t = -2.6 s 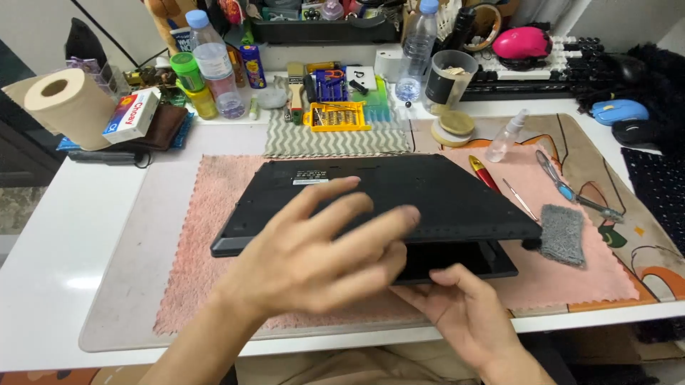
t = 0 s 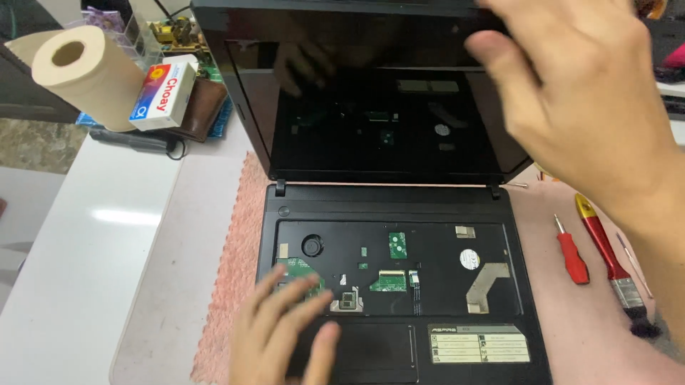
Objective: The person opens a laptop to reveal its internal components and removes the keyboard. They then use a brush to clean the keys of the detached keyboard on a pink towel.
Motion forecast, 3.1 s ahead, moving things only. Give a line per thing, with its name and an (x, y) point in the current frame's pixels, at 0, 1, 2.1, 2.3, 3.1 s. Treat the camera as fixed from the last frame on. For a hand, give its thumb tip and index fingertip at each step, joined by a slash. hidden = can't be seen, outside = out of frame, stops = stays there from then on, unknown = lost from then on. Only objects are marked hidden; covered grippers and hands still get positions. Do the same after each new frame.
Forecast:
black Acer laptop: hidden (414, 216) (392, 264) (397, 222) (400, 229)
left hand: (337, 326)/(334, 297) outside/(360, 293) outside outside outside

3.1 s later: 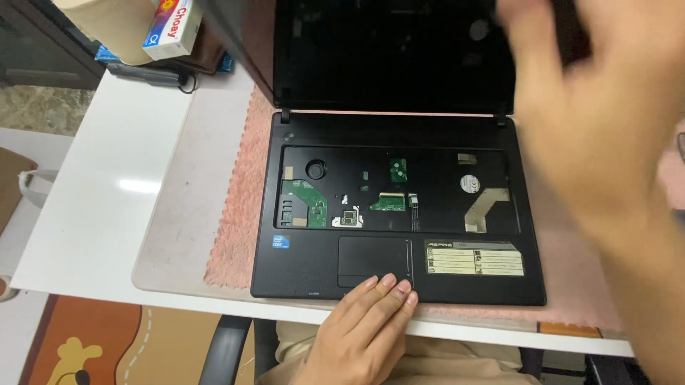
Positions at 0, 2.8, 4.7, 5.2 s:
thin silver precision screwdriver: (642, 195) (642, 195) (642, 195) (636, 181)
left hand: (407, 323)/(416, 299) (395, 305)/(407, 296) unknown

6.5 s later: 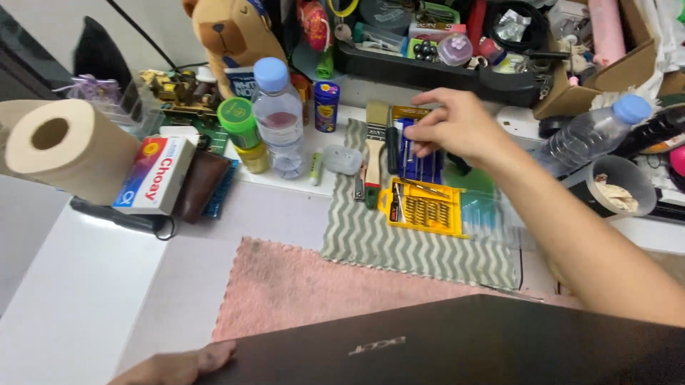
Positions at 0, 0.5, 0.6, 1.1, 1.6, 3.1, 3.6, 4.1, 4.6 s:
black Acer laptop: (439, 348) (435, 354) (435, 355) (433, 359) (434, 361) (373, 299) (383, 305) (399, 336) (399, 336)
metal tweezers: (428, 189) (428, 189) (428, 189) (428, 189) (419, 183) hidden hidden outside outside
right hand: (407, 135)/(409, 105) (409, 141)/(412, 117) (407, 141)/(410, 119) (425, 122)/(415, 126) (402, 180)/(403, 174) outside outside (495, 384)/outside outside

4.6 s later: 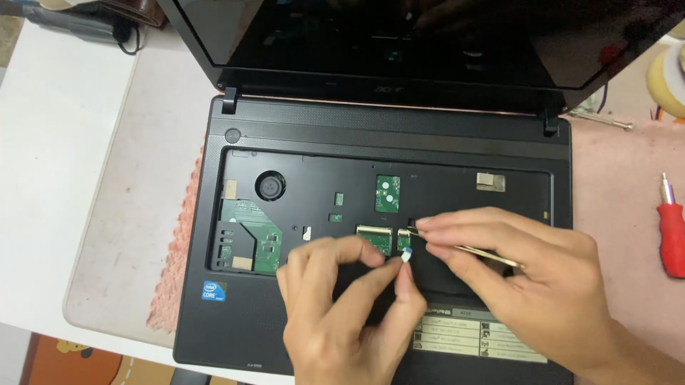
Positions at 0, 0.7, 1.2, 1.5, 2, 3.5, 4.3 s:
metal tweezers: (471, 250) (480, 259) (438, 267) (438, 260) (431, 259) (427, 254) (424, 257)
left hand: (404, 260)/(403, 268) (403, 256)/(396, 262) (407, 259)/(400, 262) (407, 259)/(400, 265) (408, 253)/(399, 255) (408, 248)/(402, 254) (444, 327)/(408, 253)
right hand: (431, 249)/(428, 240) (438, 241)/(430, 243) (480, 273)/(442, 254) (484, 274)/(456, 260) (445, 278)/(431, 264) (443, 285)/(425, 256) (447, 282)/(430, 253)

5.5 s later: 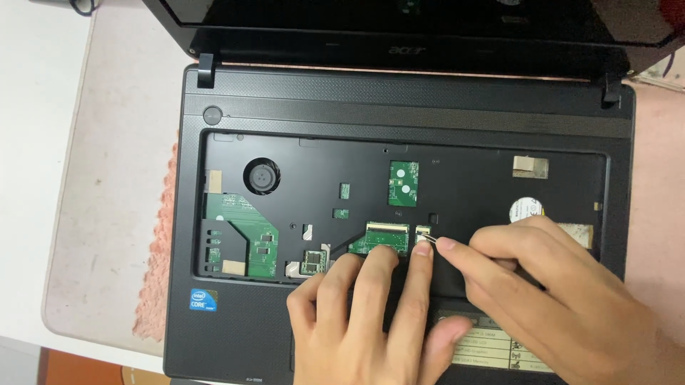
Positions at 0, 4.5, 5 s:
black Acer laptop: (401, 144) (102, 186) (23, 184)
left hand: (466, 327)/(423, 245) outside outside
right hand: (482, 274)/(447, 243) (353, 176)/(356, 176) (194, 73)/(176, 46)

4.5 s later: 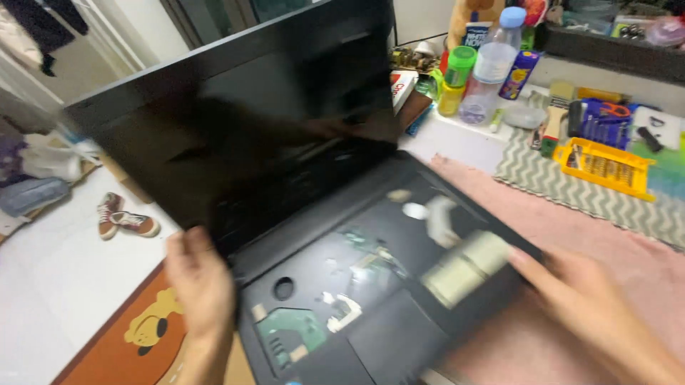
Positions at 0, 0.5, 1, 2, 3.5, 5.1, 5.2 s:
black Acer laptop: (316, 219) (271, 202) (354, 193) (354, 193) (273, 198) hidden (465, 191)
left hand: (195, 229)/(208, 242) (164, 240)/(163, 239) unknown
right hand: (517, 260)/(507, 266) (440, 181)/(429, 168) outside outside (477, 224)/(467, 204) outside/(678, 271) outside

